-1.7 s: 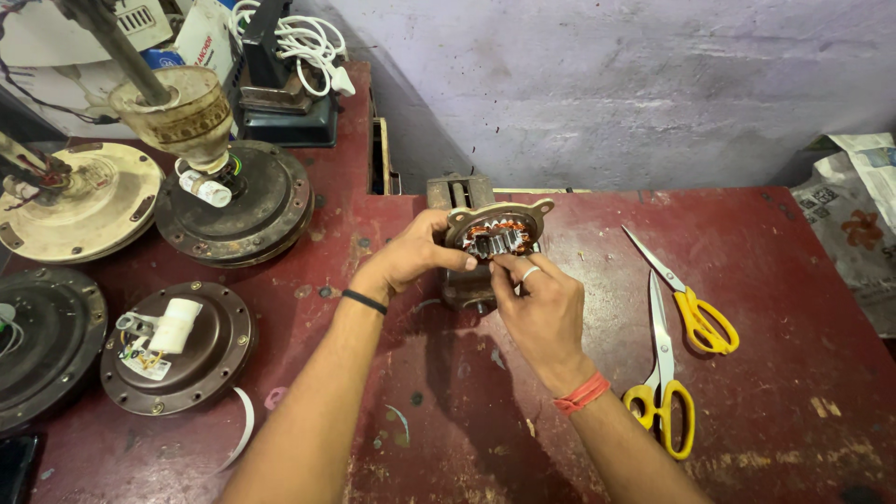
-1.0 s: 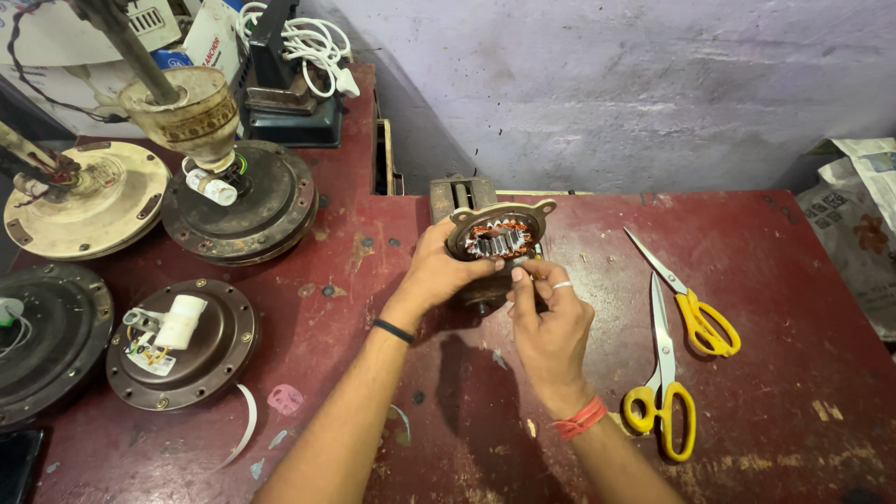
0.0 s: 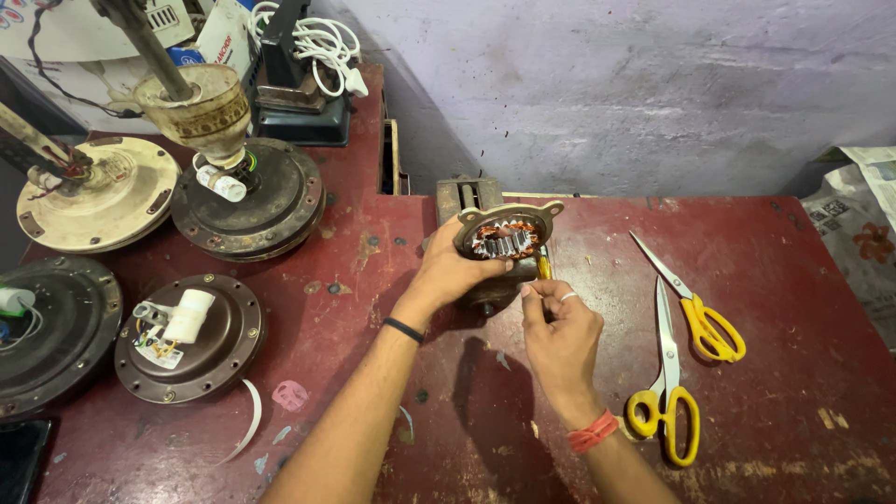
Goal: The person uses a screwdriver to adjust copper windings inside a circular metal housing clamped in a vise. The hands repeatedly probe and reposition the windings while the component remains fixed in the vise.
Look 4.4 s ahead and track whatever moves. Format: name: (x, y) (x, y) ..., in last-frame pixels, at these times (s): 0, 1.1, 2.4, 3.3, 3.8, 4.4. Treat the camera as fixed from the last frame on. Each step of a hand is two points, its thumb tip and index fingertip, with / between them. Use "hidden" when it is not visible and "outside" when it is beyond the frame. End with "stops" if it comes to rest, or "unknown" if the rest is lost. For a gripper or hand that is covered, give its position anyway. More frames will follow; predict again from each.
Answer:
left hand: (508, 266)/(497, 229) (503, 261)/(500, 232) (507, 262)/(504, 233) (512, 265)/(501, 226) (516, 265)/(514, 239) (515, 265)/(510, 241)
right hand: (527, 289)/(527, 291) (512, 259)/(543, 205) (514, 258)/(539, 227) (519, 263)/(540, 242) (530, 296)/(533, 294) outside

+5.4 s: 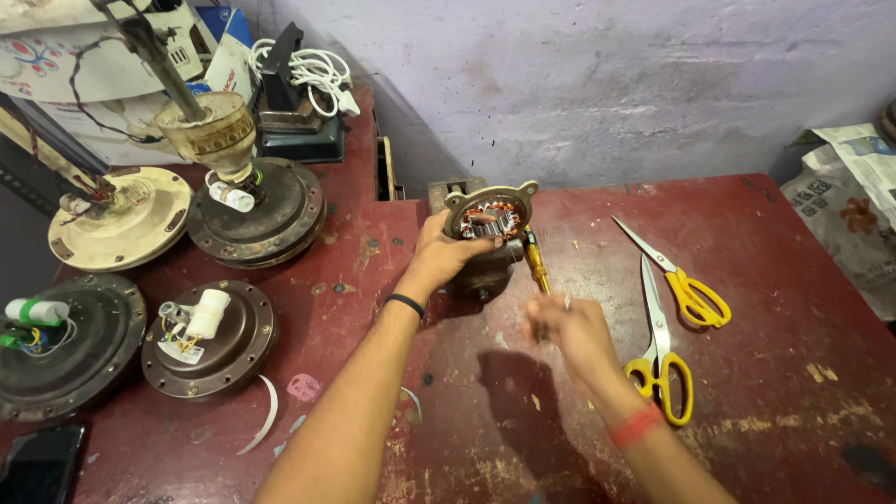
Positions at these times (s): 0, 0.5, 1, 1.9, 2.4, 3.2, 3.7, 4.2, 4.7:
thin strand of wire: hidden hidden (504, 250) hidden hidden (496, 235) (504, 238) (492, 235) hidden
left hand: (499, 244)/(493, 224) (501, 245)/(495, 226) (500, 244)/(495, 223) (486, 232)/(493, 220) (492, 240)/(497, 222) (481, 246)/(470, 236) (495, 244)/(491, 246) (490, 246)/(474, 239) (489, 241)/(480, 228)
right hand: (535, 306)/(528, 317) (621, 490)/(623, 488) (509, 259)/(515, 253) (518, 232)/(521, 231) (510, 226)/(516, 228) (517, 229)/(524, 229) (515, 235)/(519, 224) (505, 238)/(508, 224) (508, 235)/(510, 222)

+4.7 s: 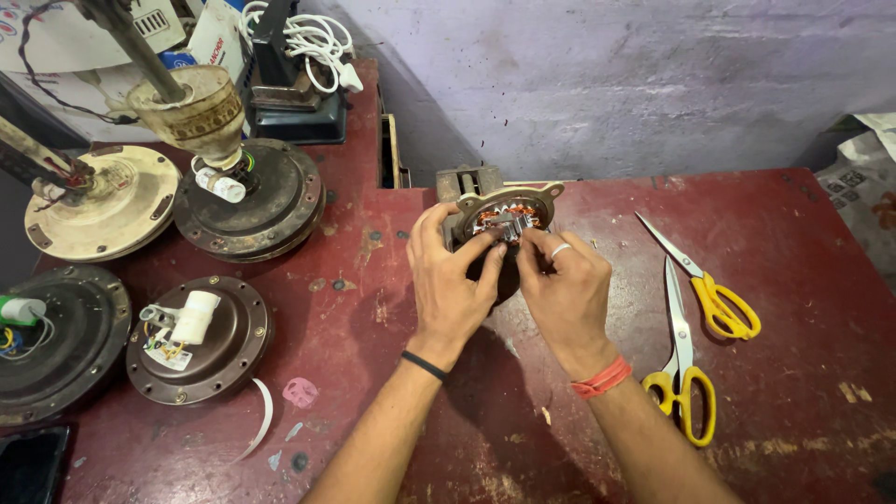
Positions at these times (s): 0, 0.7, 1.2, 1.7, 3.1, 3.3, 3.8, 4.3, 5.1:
left hand: (502, 250)/(493, 234) (508, 254)/(500, 226) (509, 254)/(495, 223) (519, 251)/(505, 222) (511, 253)/(504, 210) (508, 251)/(505, 214) (503, 249)/(507, 216) (502, 247)/(505, 218) (503, 245)/(487, 199)
right hand: (524, 243)/(527, 228) (518, 249)/(522, 238) (520, 242)/(527, 243) (538, 263)/(541, 255) (523, 270)/(528, 262) (524, 276)/(529, 269) (530, 285)/(533, 274) (526, 293)/(531, 280) (513, 241)/(526, 184)

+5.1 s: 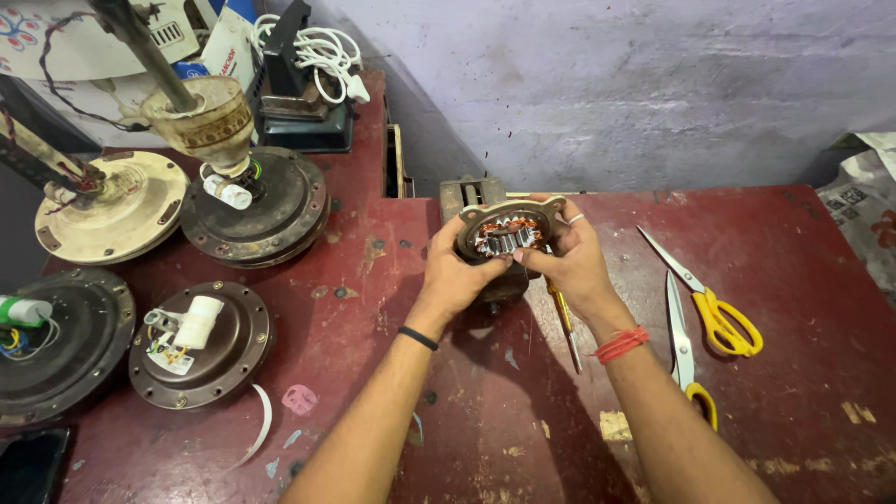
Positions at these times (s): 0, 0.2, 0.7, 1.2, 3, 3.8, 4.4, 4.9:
thin strand of wire: hidden hidden hidden hidden hidden (525, 265) (530, 288) (521, 274)
left hand: (508, 259)/(493, 214) (508, 258)/(495, 217) (514, 258)/(499, 207) (519, 259)/(506, 217) (514, 261)/(501, 235) (516, 264)/(513, 236) stops
right hand: (518, 255)/(531, 199) (518, 255)/(530, 204) (525, 257)/(544, 220) (531, 260)/(549, 229) unknown

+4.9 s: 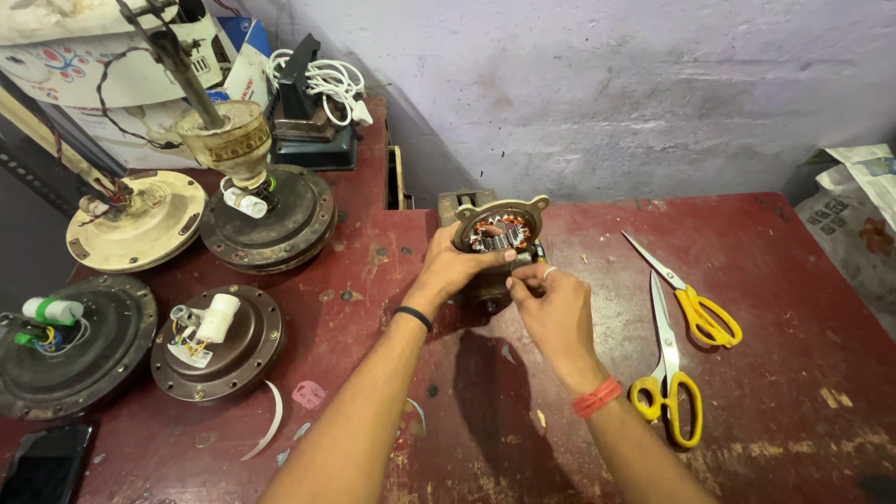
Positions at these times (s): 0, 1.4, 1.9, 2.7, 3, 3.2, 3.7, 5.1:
left hand: (511, 256)/(498, 237) (455, 230)/(481, 229) (456, 215)/(490, 221) (478, 267)/(479, 248) (489, 266)/(492, 247) (497, 264)/(497, 248) (500, 261)/(500, 235) (497, 259)/(496, 236)
right hand: (513, 281)/(517, 276) (508, 242)/(514, 242) (498, 258)/(508, 247) (505, 259)/(504, 247) (508, 256)/(508, 246) (507, 257)/(509, 247) (516, 272)/(519, 267) (528, 366)/(524, 360)

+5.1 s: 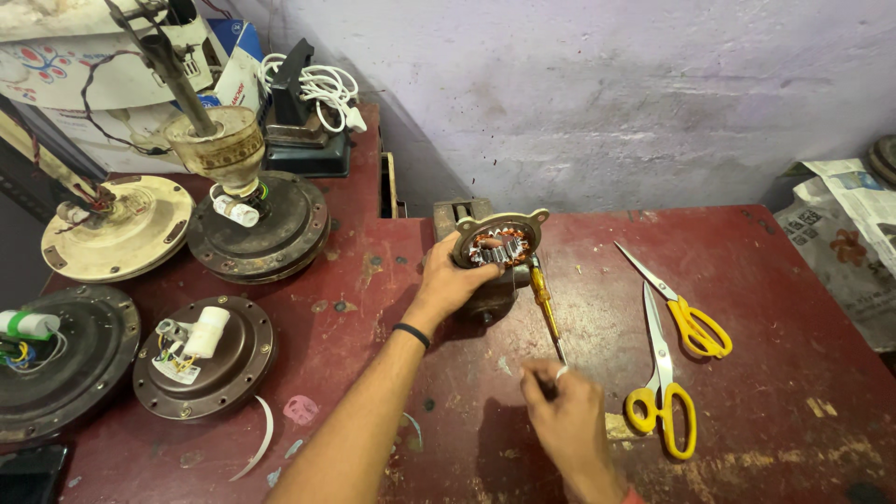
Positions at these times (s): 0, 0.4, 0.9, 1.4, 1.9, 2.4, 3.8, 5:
thin strand of wire: (514, 290) hidden hidden hidden (507, 275) (514, 283) (512, 295) (507, 260)
right hand: (527, 377)/(523, 371) outside outside/(670, 503) (800, 343)/(809, 319) (510, 281)/(516, 273) (519, 299)/(519, 293) (520, 341)/(519, 335) (512, 261)/(521, 252)

